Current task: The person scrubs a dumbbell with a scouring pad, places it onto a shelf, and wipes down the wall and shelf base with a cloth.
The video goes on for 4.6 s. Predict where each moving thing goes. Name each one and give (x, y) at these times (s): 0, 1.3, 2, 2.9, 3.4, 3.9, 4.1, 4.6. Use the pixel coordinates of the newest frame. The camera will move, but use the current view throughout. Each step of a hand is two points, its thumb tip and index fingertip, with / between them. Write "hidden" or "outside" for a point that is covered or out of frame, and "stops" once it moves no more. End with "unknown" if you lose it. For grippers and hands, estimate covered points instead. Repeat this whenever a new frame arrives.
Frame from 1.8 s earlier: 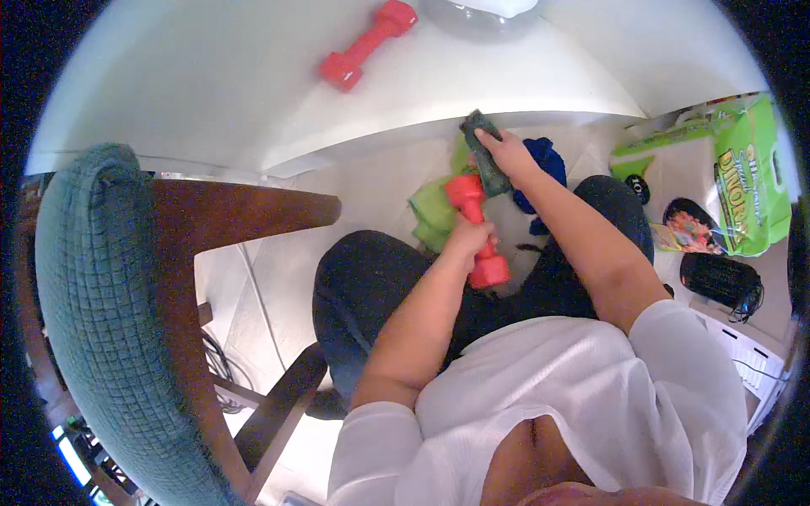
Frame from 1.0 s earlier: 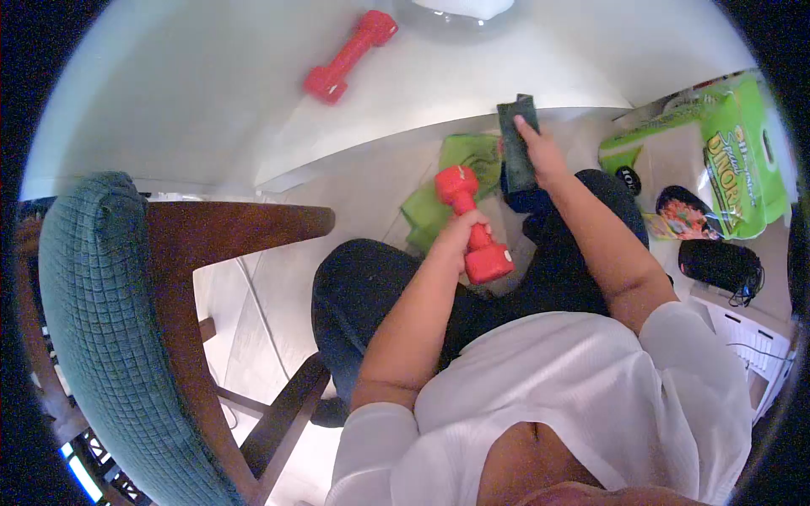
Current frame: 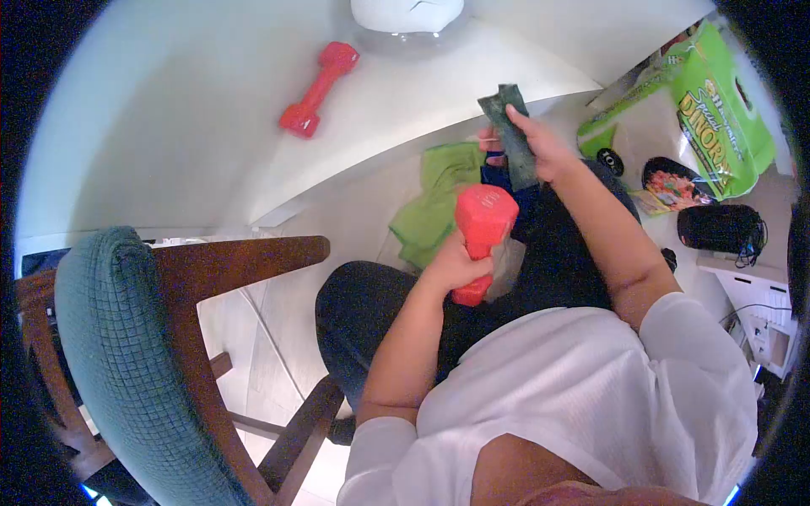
red dumbbell: (478, 249) (354, 116) (352, 100) (360, 105) (349, 97) (376, 174) (386, 229) (372, 228)
dark green scouring pad: (511, 135) (462, 218) (459, 221) (459, 221) (459, 220) (458, 242) (488, 266) (487, 262)
left hand: (496, 259)/(493, 241) (363, 114)/(344, 86) (352, 99)/(343, 79) (370, 95)/(354, 86) (361, 92)/(346, 79) (389, 157)/(376, 154) (390, 209)/(382, 208) (373, 208)/(366, 210)
right hand: (509, 107)/(488, 124) (453, 206)/(454, 196) (448, 203)/(449, 196) (449, 208)/(450, 202) (445, 202)/(446, 194) (464, 239)/(444, 215) (487, 257)/(464, 236) (534, 165)/(514, 152)

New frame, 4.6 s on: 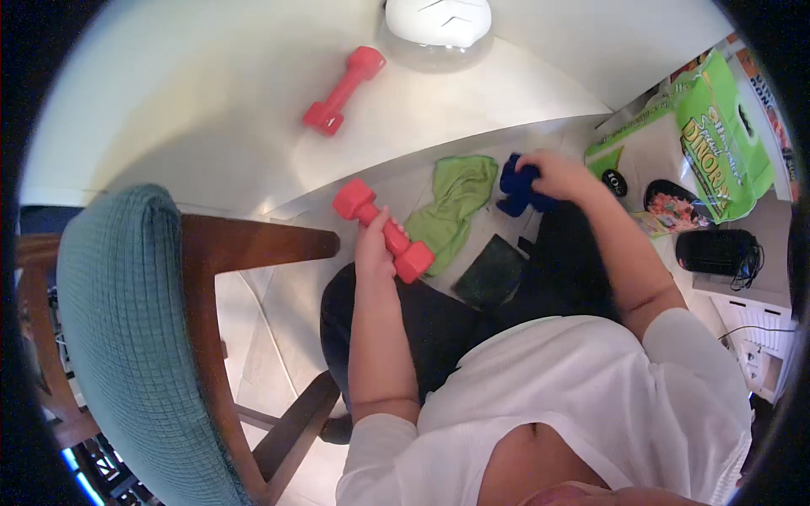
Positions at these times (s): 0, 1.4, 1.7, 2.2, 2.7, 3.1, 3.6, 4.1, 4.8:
red dumbbell: (383, 230) (394, 227) (393, 226) (399, 233) (396, 231) (395, 232) (392, 235) (405, 227) (365, 119)
blue cloth: (521, 186) (400, 102) (384, 119) (351, 189) (332, 162) (554, 112) (395, 120) (571, 94) (570, 92)
left hand: (386, 211)/(378, 213) (397, 207)/(390, 211) (398, 207)/(391, 210) (399, 214)/(394, 214) (401, 215)/(397, 216) (399, 215)/(394, 219) (396, 218)/(396, 222) (421, 210)/(410, 207) (385, 113)/(370, 87)
right hand: (542, 183)/(524, 169) (392, 95)/(384, 74) (374, 99)/(368, 93) (335, 175)/(323, 172) (356, 167)/(332, 168) (560, 112)/(545, 97) (406, 142)/(383, 135) (574, 96)/(568, 80) (575, 95)/(569, 79)

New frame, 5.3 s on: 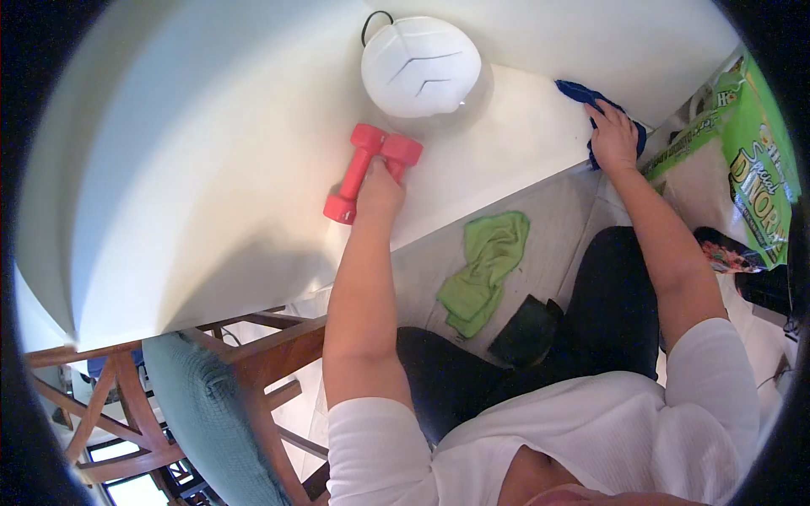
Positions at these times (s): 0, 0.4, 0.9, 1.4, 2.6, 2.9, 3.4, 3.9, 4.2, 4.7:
blue cloth: (600, 116) (600, 118) (595, 128) (511, 161) (357, 294) (429, 295) (500, 321) (514, 303) (513, 303) (508, 309)
wooden chair with teal cushion: (221, 417) (221, 417) (221, 417) (221, 417) (221, 417) (221, 417) (221, 417) (226, 435) (225, 426) (219, 421)
left hand: (398, 184)/(382, 161) (407, 186)/(378, 161) (414, 285)/(399, 275) (410, 283)/(408, 277) (417, 277)/(417, 271) (404, 275)/(409, 267) (319, 354)/(290, 346) (318, 415)/(298, 409) (273, 413)/(266, 410) (250, 437)/(251, 434)
right hand: (603, 128)/(593, 106) (602, 128)/(593, 105) (590, 132)/(583, 110) (534, 152)/(503, 135) (353, 282)/(342, 278) (435, 281)/(415, 276) (511, 303)/(493, 290) (518, 283)/(505, 269) (519, 282)/(508, 269) (515, 292)/(502, 279)

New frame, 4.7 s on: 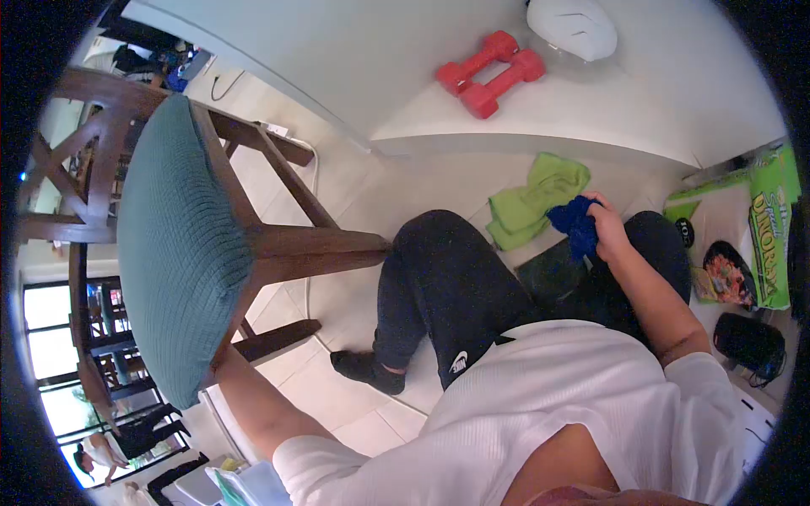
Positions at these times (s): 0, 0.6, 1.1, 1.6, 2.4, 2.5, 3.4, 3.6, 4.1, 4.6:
blue cloth: (575, 225) (421, 188) (419, 139) (519, 135) (418, 134) (414, 138) (480, 148) (481, 147) (470, 154) (474, 158)
left hand: (216, 287)/(217, 286) (395, 171)/(402, 169) (408, 137)/(410, 132) (492, 133)/(499, 127) (403, 166)/(402, 164) (405, 169)/(402, 168) (434, 156)/(431, 156) (479, 137)/(478, 131) (448, 139)/(443, 141) (453, 148)/(450, 147)
right hand: (587, 211)/(580, 197) (534, 196)/(518, 175) (568, 203)/(563, 205) (572, 198)/(566, 198) (422, 155)/(410, 151) (420, 159)/(415, 154) (500, 159)/(497, 157) (489, 151)/(475, 123) (561, 218)/(559, 203) (556, 216)/(555, 212)

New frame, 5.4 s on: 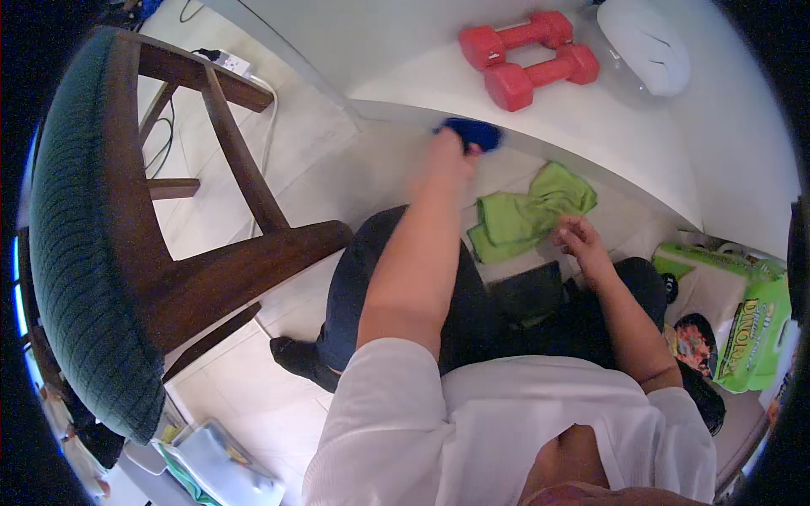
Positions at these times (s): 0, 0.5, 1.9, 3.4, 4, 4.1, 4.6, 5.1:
blue cloth: (471, 134) (460, 133) (473, 130) (588, 174) (531, 154) (503, 149) (619, 188) (587, 176)
light green cloth: (533, 211) (533, 211) (533, 211) (523, 241) (533, 271) (528, 263) (542, 255) (532, 246)
left hand: (451, 125)/(455, 125) (449, 123)/(439, 121) (455, 117)/(464, 114) (534, 262)/(542, 247) (561, 236)/(563, 228) (554, 227)/(556, 220) (555, 221)/(553, 216) (549, 213)/(542, 207)
right hand: (564, 230)/(560, 224) (497, 152)/(488, 131) (566, 234)/(570, 214) (573, 170)/(570, 169) (530, 149)/(522, 144) (501, 147)/(490, 144) (630, 180)/(619, 173) (593, 173)/(589, 168)

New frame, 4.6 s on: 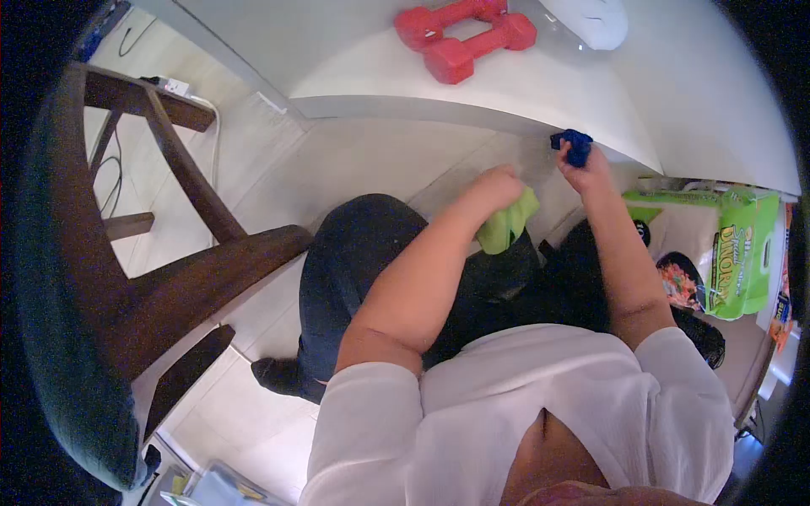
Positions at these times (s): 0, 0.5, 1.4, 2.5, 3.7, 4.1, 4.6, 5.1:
blue cloth: (572, 145) (538, 140) (599, 156) (576, 153) (604, 164) (627, 172) (636, 173) (616, 172)
light green cloth: (508, 221) (496, 215) (491, 189) (489, 197) (499, 203) (499, 205) (502, 209) (505, 208)
left hand: (514, 185)/(512, 182) (507, 179)/(499, 175) (481, 157)/(488, 156) (484, 162)/(489, 162) (493, 171)/(499, 168) (495, 175)/(500, 173) (500, 177)/(506, 176) (503, 177)/(510, 176)
right hand: (582, 136)/(571, 131) (543, 136)/(539, 132) (601, 151)/(602, 154) (590, 147)/(594, 147) (609, 159)/(606, 158) (635, 165)/(631, 163) (638, 166)/(635, 162) (631, 174)/(627, 168)

